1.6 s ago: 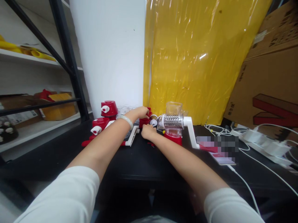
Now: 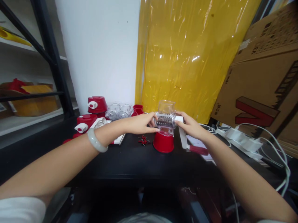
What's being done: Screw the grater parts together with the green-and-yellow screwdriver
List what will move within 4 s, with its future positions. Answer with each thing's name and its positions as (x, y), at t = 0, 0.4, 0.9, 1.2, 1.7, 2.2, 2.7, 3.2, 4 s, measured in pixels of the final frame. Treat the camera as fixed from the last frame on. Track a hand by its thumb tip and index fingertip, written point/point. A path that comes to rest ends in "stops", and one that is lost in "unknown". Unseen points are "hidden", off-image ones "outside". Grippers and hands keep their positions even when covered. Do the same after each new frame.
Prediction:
red grater base with white knob: (164, 142) (163, 148) (155, 145) (156, 146) (156, 146) (160, 141) (172, 136) (164, 143) (157, 146)
clear plastic grater housing: (166, 113) (169, 113) (166, 114) (163, 114) (164, 114) (167, 108) (194, 102) (172, 112) (164, 116)
metal grating drum with white ends: (165, 120) (166, 120) (165, 119) (162, 122) (163, 121) (167, 115) (188, 107) (171, 117) (169, 123)
white crank handle with red grip: (183, 138) (181, 149) (144, 136) (139, 133) (146, 122) (149, 113) (118, 99) (129, 137) (128, 146)
left hand: (160, 131)/(159, 122) (169, 128)/(168, 119) (160, 124)/(160, 116) (153, 120)/(157, 115) (153, 120)/(148, 120) (153, 112)/(150, 111) (110, 74)/(123, 85) (142, 115)/(140, 127) (142, 127)/(137, 131)
right hand: (175, 121)/(173, 113) (180, 121)/(175, 120) (160, 137)/(170, 115) (171, 117)/(171, 116) (166, 127)/(163, 122) (170, 119)/(168, 116) (190, 115)/(191, 113) (174, 120)/(174, 118) (169, 125)/(168, 123)

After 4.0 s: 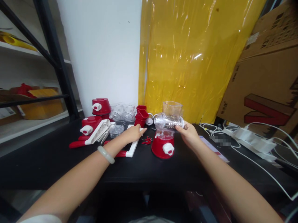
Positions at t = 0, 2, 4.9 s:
metal grating drum with white ends: (174, 123) (157, 107) (153, 113)
white crank handle with red grip: (133, 147) (136, 135) (136, 135)
left hand: (146, 128)/(141, 132) (157, 115)/(159, 104) (146, 132)/(149, 129)
right hand: (175, 126)/(173, 123) (155, 103)/(155, 105) unknown

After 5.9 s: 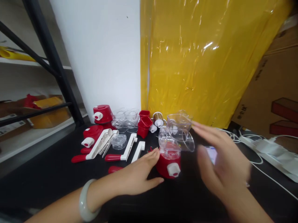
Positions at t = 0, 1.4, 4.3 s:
red grater base with white knob: (169, 165) (169, 159) (89, 122)
clear plastic grater housing: (177, 133) (198, 124) (180, 118)
left hand: (162, 183)/(164, 153) (160, 166)/(163, 139) (97, 125)/(71, 108)

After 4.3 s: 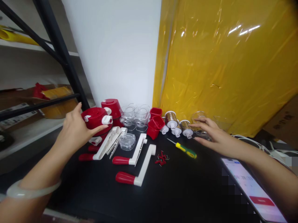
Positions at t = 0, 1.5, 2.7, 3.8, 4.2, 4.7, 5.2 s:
clear plastic grater housing: (201, 123) (222, 135) stops
white crank handle with red grip: (144, 167) (156, 148) (159, 167) (159, 168) stops
green-and-yellow screwdriver: (182, 148) (200, 146) (194, 153) (193, 153) (192, 152) (189, 151) (188, 150)
left hand: (105, 123)/(76, 102) (159, 143)/(158, 133) (166, 153)/(163, 142) (165, 154)/(164, 143) (166, 156)/(165, 145) stops
right hand: (195, 139)/(189, 128) (217, 144)/(210, 148) (206, 149)/(205, 154) (204, 147)/(204, 150) (207, 143)/(200, 147) (198, 142)/(198, 147) (198, 144)/(197, 145)

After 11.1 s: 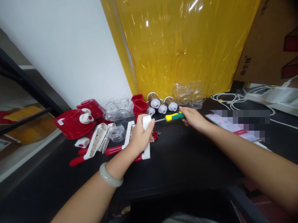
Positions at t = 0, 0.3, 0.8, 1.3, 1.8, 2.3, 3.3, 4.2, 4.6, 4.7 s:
right hand: (177, 106)/(182, 116) (176, 106)/(181, 114) (176, 108)/(179, 113) (176, 110)/(177, 111) (176, 110)/(178, 111) (176, 105)/(180, 114) (176, 108)/(179, 110) (180, 101)/(181, 115) stops

